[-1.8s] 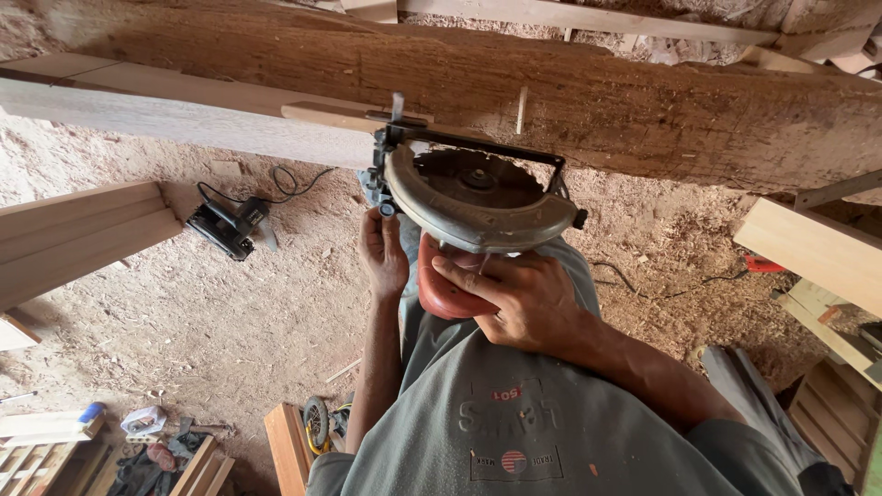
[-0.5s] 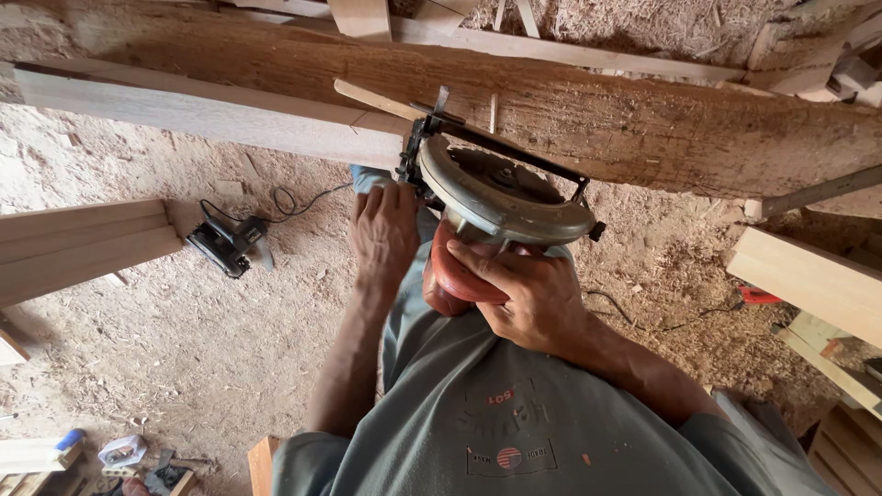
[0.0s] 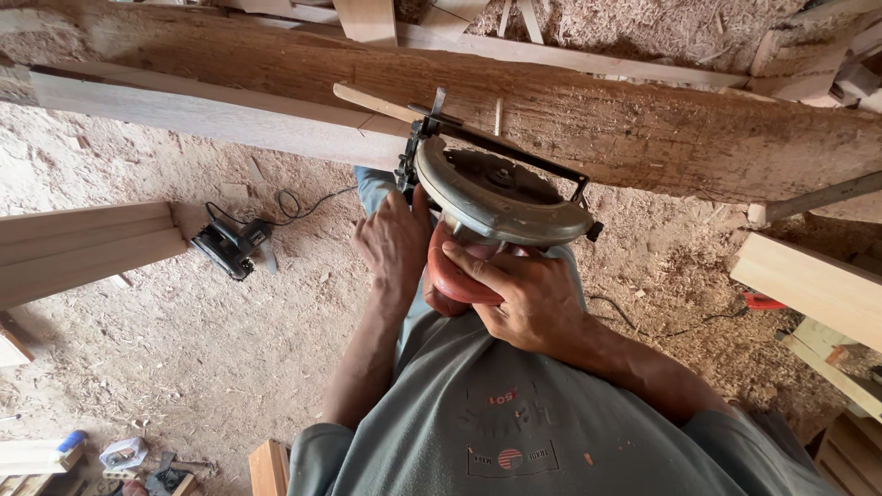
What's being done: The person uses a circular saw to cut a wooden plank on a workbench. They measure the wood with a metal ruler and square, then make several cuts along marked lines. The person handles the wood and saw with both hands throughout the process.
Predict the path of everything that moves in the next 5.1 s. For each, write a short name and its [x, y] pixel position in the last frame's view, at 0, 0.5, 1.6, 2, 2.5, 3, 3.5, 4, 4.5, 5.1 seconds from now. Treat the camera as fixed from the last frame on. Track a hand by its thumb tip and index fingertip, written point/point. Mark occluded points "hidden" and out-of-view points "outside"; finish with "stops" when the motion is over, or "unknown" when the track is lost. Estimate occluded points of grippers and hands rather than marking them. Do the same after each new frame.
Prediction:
circular saw with red handle: [488, 209] [477, 204] [458, 211] [459, 213] [457, 211] [456, 206] [455, 204] [461, 202] [481, 206] [560, 197]
left hand: [418, 189]/[406, 217] [408, 199]/[389, 202] [379, 195]/[364, 173] [381, 195]/[365, 175] [380, 196]/[367, 176] [383, 193]/[370, 174] [376, 193]/[317, 165] [379, 193]/[343, 169] [402, 196]/[358, 171] [507, 192]/[489, 176]
right hand: [474, 291]/[447, 245] [469, 288]/[435, 244] [465, 297]/[445, 255] [467, 298]/[448, 258] [466, 298]/[451, 258] [462, 291]/[451, 255] [460, 282]/[449, 253] [469, 278]/[457, 249] [480, 277]/[457, 230] [545, 264]/[518, 232]

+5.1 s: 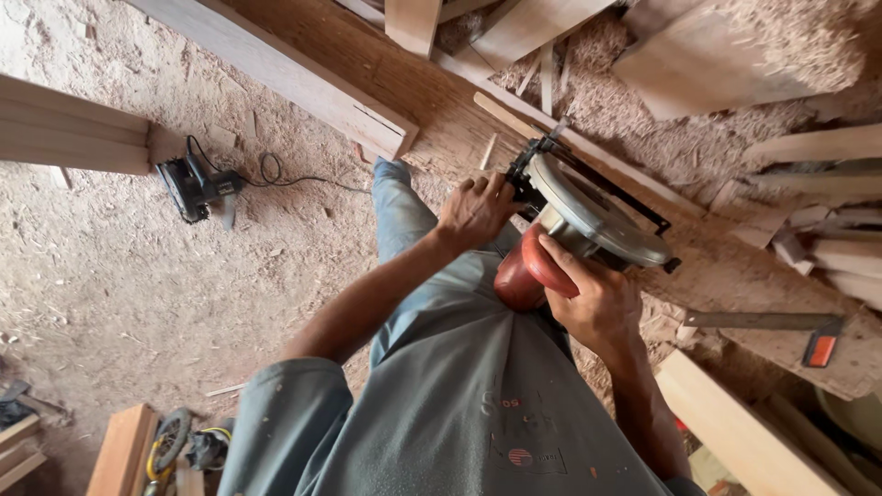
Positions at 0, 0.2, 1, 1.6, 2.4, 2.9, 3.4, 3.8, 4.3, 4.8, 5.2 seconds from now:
circular saw with red handle: [575, 225] [577, 219] [565, 211] stops
left hand: [521, 209]/[509, 190] [522, 201]/[508, 188] [490, 188]/[489, 201] [492, 192]/[486, 196] [492, 184]/[490, 196] [491, 184]/[488, 194] [487, 185]/[488, 190] [486, 185]/[488, 188] [493, 184]/[491, 176] [492, 184]/[493, 187] [493, 184]/[494, 188]

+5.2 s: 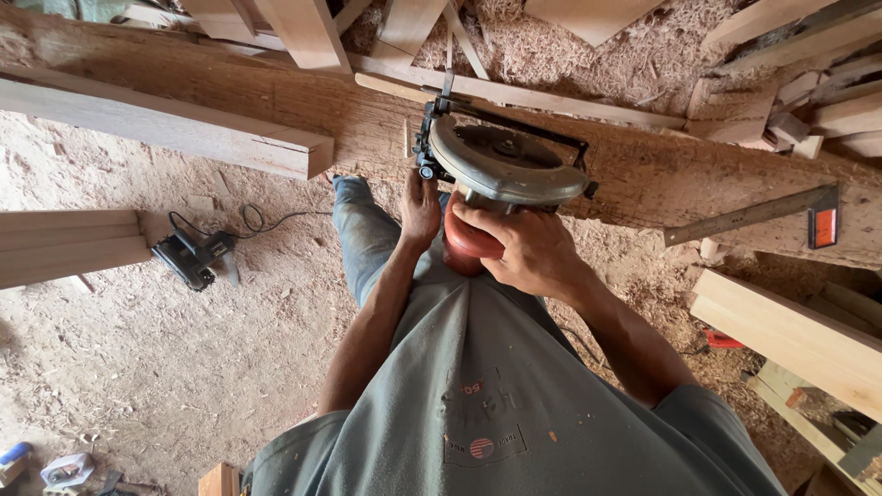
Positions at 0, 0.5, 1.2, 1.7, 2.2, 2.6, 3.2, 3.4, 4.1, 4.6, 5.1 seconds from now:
circular saw with red handle: [495, 176] [490, 175] [493, 175] [492, 175] [497, 175] [491, 176] [475, 177] [435, 179] [366, 213] [356, 209] [352, 207]
left hand: [429, 175]/[434, 177] [423, 174]/[428, 176] [423, 174]/[429, 172] [424, 172]/[431, 176] [425, 166]/[413, 164] [434, 164]/[416, 179] [415, 174]/[394, 171] [352, 179]/[323, 178] [296, 194]/[272, 170] [285, 193]/[267, 172] [281, 192]/[269, 175]
right hand: [476, 246]/[454, 207] [482, 249]/[457, 210] [480, 250]/[456, 207] [478, 247]/[454, 205] [483, 243]/[456, 201] [473, 241]/[452, 200] [460, 250]/[440, 210] [431, 258]/[415, 208] [346, 283]/[335, 251] [349, 290]/[337, 248] [345, 288]/[343, 255]

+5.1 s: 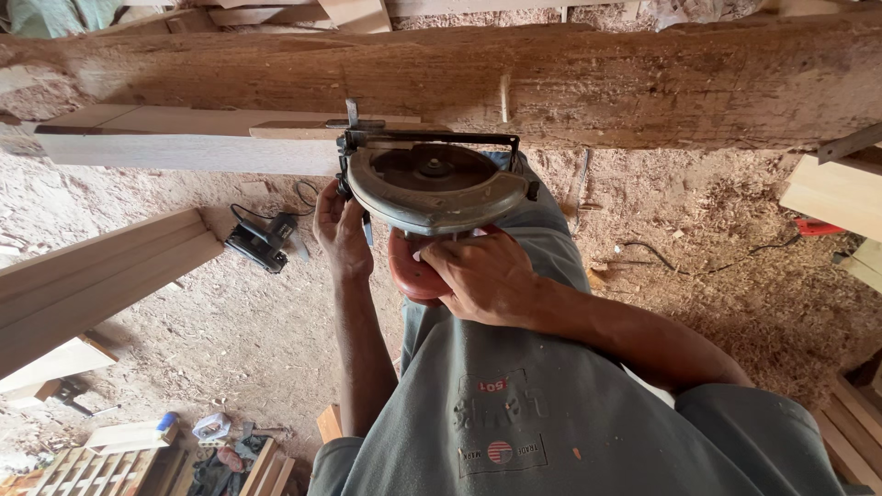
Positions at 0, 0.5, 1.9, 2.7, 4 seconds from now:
circular saw with red handle: [430, 204] [424, 202] [389, 203] [379, 197] [369, 194]
left hand: [357, 197]/[343, 179] [351, 193]/[336, 175] [318, 194]/[297, 176] [310, 190]/[278, 172] [300, 187]/[253, 161]
right hand: [438, 293]/[431, 260] [428, 286]/[426, 260] [384, 281]/[381, 264] [374, 271]/[371, 252] [369, 271]/[373, 251]

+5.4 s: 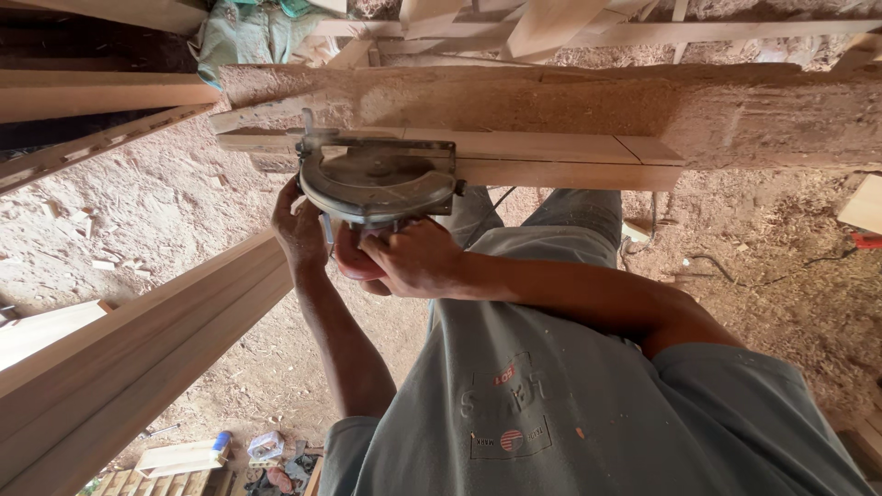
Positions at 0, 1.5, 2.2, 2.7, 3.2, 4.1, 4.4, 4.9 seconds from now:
circular saw with red handle: [373, 196] [725, 115] [698, 110] [768, 110] outside stops
metal try square with orange handle: hidden outside outside outside outside [389, 248] [390, 222] [392, 217]
left hand: [319, 190]/[305, 174] [705, 153]/[798, 78] [708, 113]/[741, 51] [790, 79]/[808, 18] outside [349, 208]/[369, 211] [358, 192]/[379, 207] [358, 178]/[382, 198]
right hand: [365, 286]/[370, 246] [719, 211]/[711, 183] outside outside [706, 78]/[717, 45] [330, 158]/[339, 149] [327, 137]/[329, 129] [336, 125]/[332, 118]

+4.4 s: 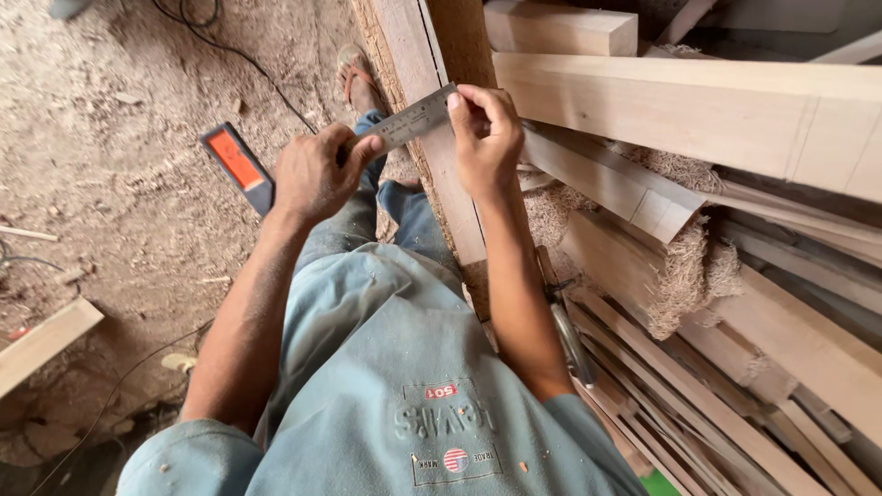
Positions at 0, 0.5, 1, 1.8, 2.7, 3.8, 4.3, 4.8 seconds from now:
metal try square with orange handle: [324, 158] [332, 158] [333, 153] [347, 136] [335, 133] [314, 136] [307, 136] [307, 131]
left hand: [380, 144]/[351, 155] [395, 133]/[364, 153] [394, 128]/[358, 147] [390, 123]/[363, 133] [394, 115]/[360, 130] [383, 116]/[351, 136] [381, 110]/[354, 134] [377, 105]/[347, 131]
right hand: [453, 101]/[460, 93] [467, 110]/[472, 95] [466, 109]/[469, 92] [464, 103]/[482, 104] [462, 108]/[480, 99] [457, 108]/[457, 101] [454, 104]/[455, 87] [449, 97]/[452, 82]

